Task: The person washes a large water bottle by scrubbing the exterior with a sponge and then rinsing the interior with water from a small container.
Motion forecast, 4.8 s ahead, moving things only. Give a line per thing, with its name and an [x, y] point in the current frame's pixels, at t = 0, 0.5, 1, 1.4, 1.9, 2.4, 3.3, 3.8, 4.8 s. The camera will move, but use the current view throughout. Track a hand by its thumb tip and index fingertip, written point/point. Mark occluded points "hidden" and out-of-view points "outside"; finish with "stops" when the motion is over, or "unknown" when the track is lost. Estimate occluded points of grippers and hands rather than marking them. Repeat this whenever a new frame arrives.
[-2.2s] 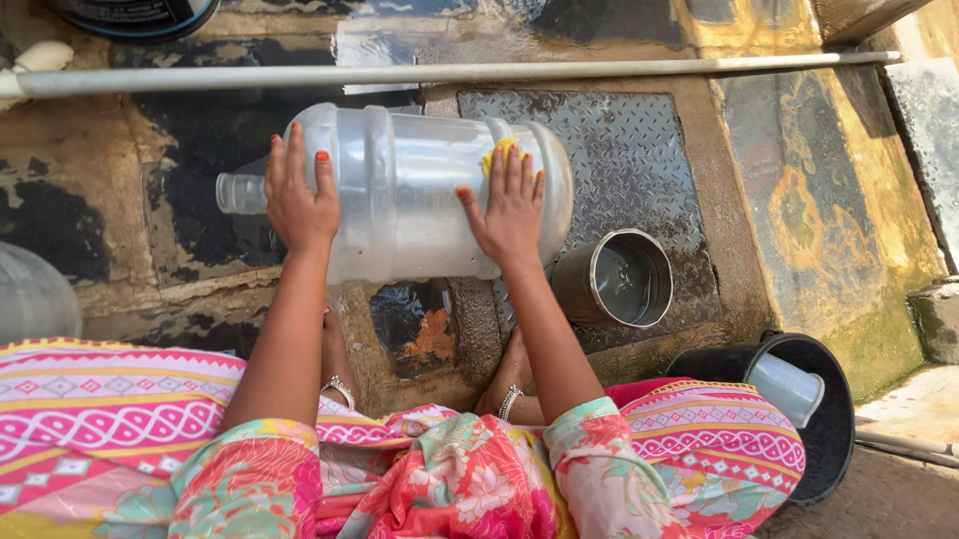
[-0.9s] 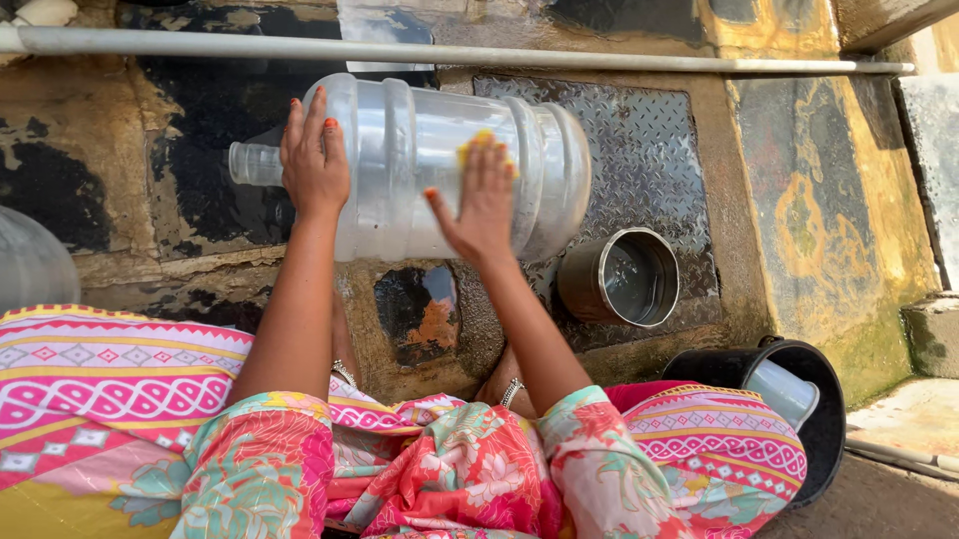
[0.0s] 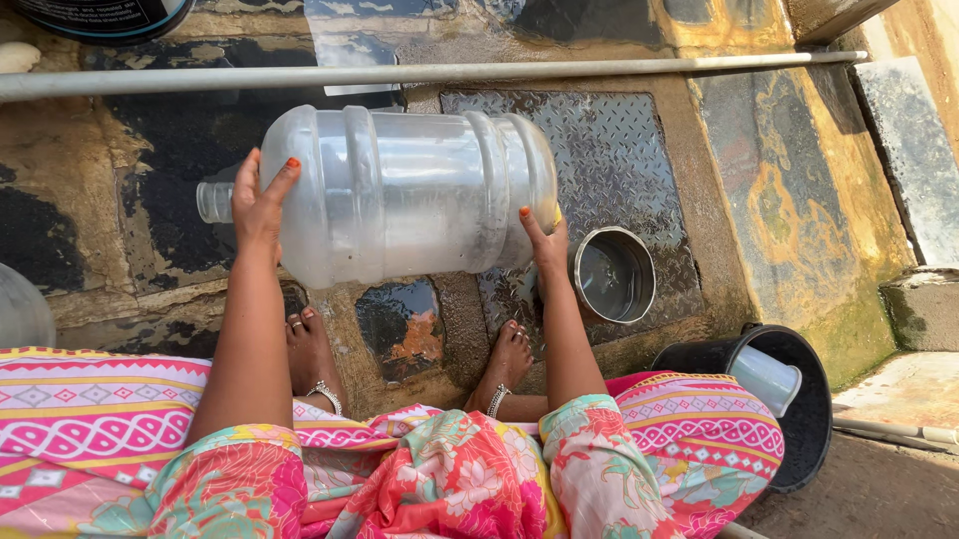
large clear plastic water bottle: [405, 195] [404, 219] [403, 215] [400, 215] [402, 213] [401, 210] [405, 201] [401, 206] [390, 197]
yellow sponge: [553, 217] [553, 183] [371, 174] [478, 192] [377, 234] [491, 222] [394, 204] [540, 213] [539, 176]
left hand: [298, 165]/[259, 150] [321, 181]/[275, 145] [319, 171]/[275, 138] [318, 170]/[272, 138] [319, 164]/[274, 133] [315, 158]/[276, 130] [317, 151]/[283, 125] [319, 154]/[283, 128] [308, 170]/[261, 134]
right hand: [522, 211]/[544, 205] [520, 185]/[560, 174] [336, 224]/[363, 162] [448, 222]/[488, 171] [356, 300]/[362, 230] [444, 280]/[487, 217] [369, 250]/[388, 188] [502, 230]/[547, 197] [506, 171]/[538, 178]

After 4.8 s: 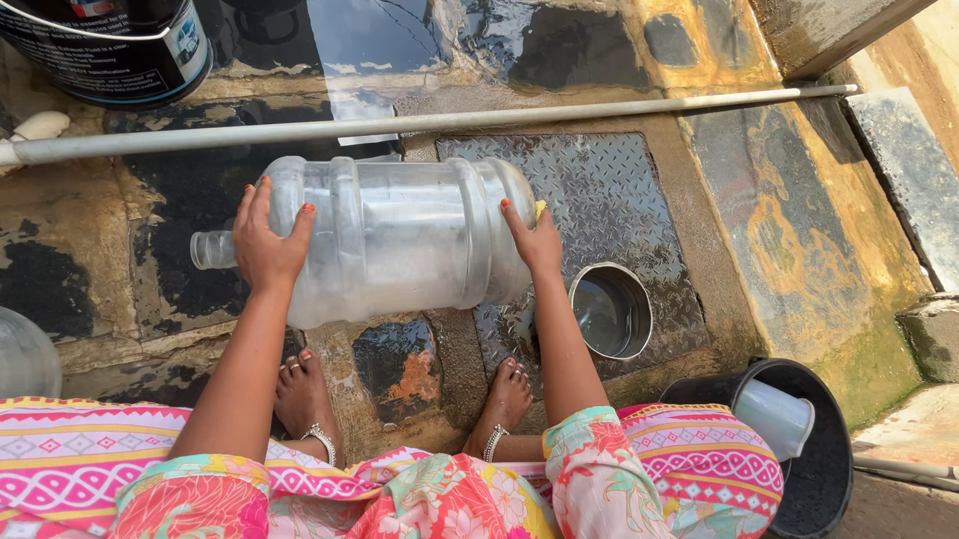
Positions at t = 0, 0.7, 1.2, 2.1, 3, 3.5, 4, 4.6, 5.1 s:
yellow sponge: [538, 211] [314, 185] [339, 236] [432, 207] [519, 226] [540, 238] [413, 227] [424, 214] [373, 182]
left hand: [310, 214]/[266, 183] [290, 209]/[282, 179] [289, 197]/[285, 171] [287, 191]/[283, 164] [301, 187]/[281, 158] [274, 241]/[238, 234] [303, 214]/[263, 187] [305, 203]/[273, 176] [305, 208]/[272, 180]
right hand: [503, 207]/[538, 213] [308, 195]/[312, 161] [322, 288]/[314, 241] [401, 245]/[429, 190] [490, 252]/[526, 217] [510, 235]/[526, 239] [366, 295]/[408, 227] [378, 252]/[425, 202] [346, 212]/[365, 168]

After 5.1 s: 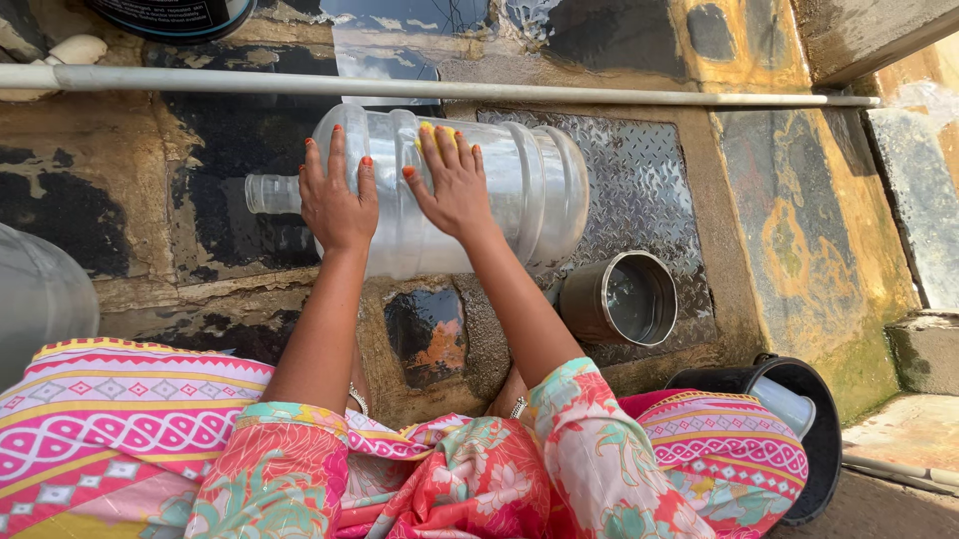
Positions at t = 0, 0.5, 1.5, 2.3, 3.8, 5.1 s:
yellow sponge: [437, 141] [418, 141] [432, 206] [442, 180] [521, 169] [590, 203]
left hand: [369, 160]/[338, 127] [369, 164]/[340, 130] [364, 154]/[334, 123] [367, 155]/[336, 123] [362, 157]/[332, 125] [335, 185]/[304, 161]
right hand: [408, 168]/[429, 126] [381, 173]/[411, 126] [385, 271]/[415, 203] [408, 242]/[434, 173] [478, 209]/[516, 159] [563, 194]/[576, 201]

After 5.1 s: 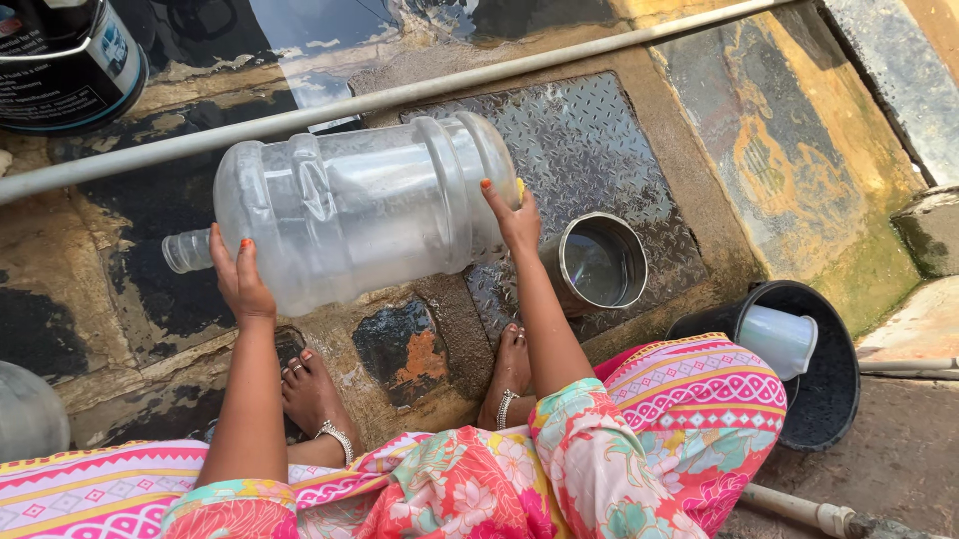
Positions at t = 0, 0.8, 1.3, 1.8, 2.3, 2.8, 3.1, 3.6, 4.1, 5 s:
large clear plastic water bottle: [364, 210] [369, 225] [368, 228] [370, 227] [374, 221] [376, 220] [375, 226] [373, 215] [377, 232] [375, 235]
yellow sponge: [520, 189] [334, 204] [388, 179] [396, 160] [433, 199] [358, 241] [471, 207] [526, 210] [419, 194] [311, 195]
left hand: [246, 240]/[215, 223] [276, 202]/[238, 181] [282, 207]/[244, 186] [283, 208]/[244, 187] [283, 202]/[240, 178] [281, 198]/[240, 177] [281, 207]/[239, 178] [274, 233]/[230, 219] [281, 209]/[238, 190] [278, 205]/[251, 183]
right hand: [486, 188]/[510, 189] [311, 258]/[329, 195] [346, 226]/[381, 163] [363, 181]/[391, 141] [406, 245]/[424, 188] [340, 312]/[349, 242] [447, 245]/[471, 198] [497, 205]/[514, 208] [373, 256]/[401, 192] [294, 241]/[296, 188]

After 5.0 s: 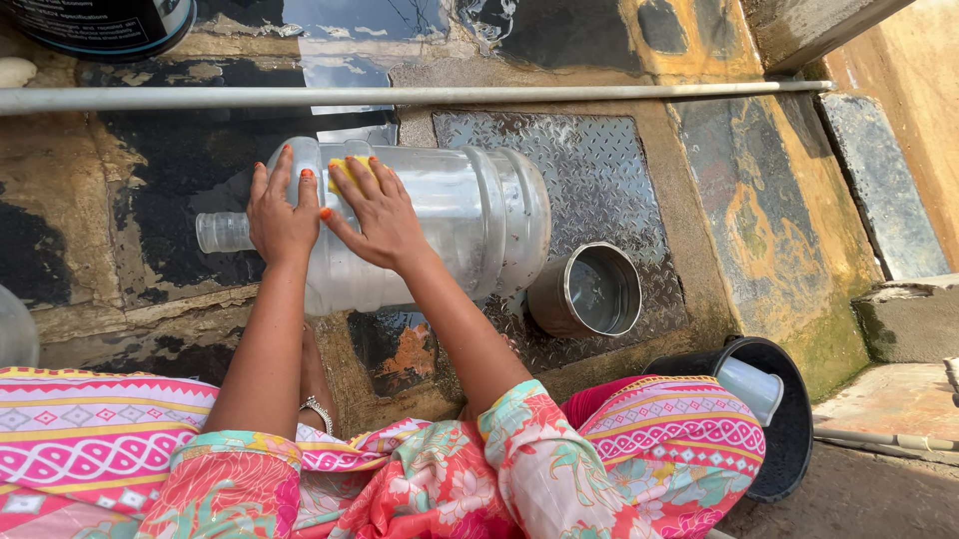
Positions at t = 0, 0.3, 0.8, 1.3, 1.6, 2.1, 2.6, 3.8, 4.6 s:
yellow sponge: [349, 174] [437, 218] [387, 239] [364, 167] [383, 260] [495, 196] [514, 196] [404, 206] [380, 219]
right hand: [324, 215]/[335, 164] [410, 269]/[435, 207] [354, 304]/[370, 236] [332, 196]/[331, 154] [371, 309]/[359, 262] [450, 221]/[501, 183] [478, 223]/[522, 186] [360, 281]/[401, 203] [334, 285]/[373, 213]

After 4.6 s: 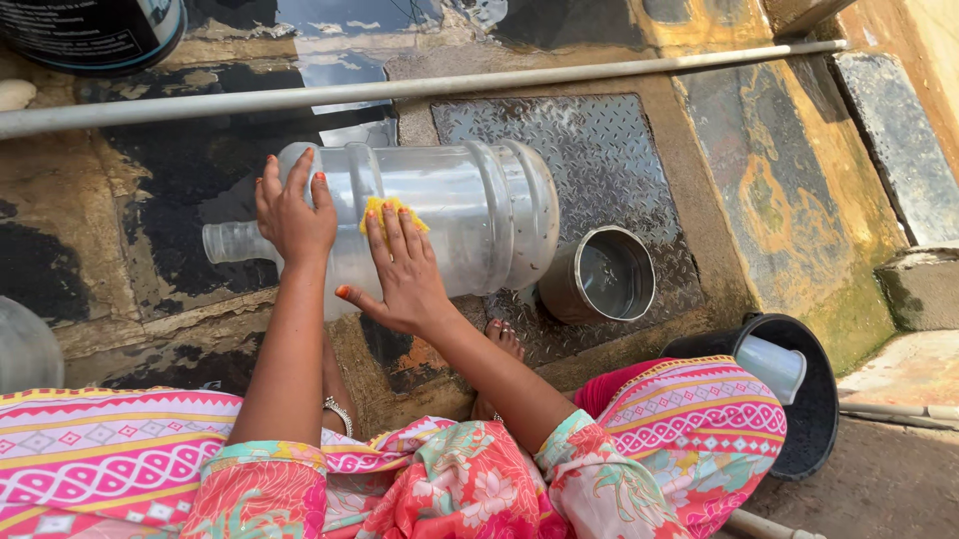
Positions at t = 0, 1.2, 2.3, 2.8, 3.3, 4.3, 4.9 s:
large clear plastic water bottle: [405, 226] [415, 223] [382, 195] [373, 195] [385, 198] [435, 213] [424, 225]
yellow sponge: [388, 216] [343, 164] [530, 250] [507, 287] [505, 294] stops
translucent white plastic mug: [770, 367] [770, 367] [770, 367] [770, 367] [770, 367] [797, 378] [845, 180]
left hand: [321, 177]/[311, 149] [293, 136]/[302, 144] [244, 156]/[222, 159] [211, 201]/[196, 218] unknown
right hand: [346, 284]/[381, 209] [323, 193]/[320, 157] [535, 266]/[527, 252] [520, 274]/[533, 260] [789, 266]/[805, 285] [772, 355]/[791, 363] [738, 196]/[757, 187]

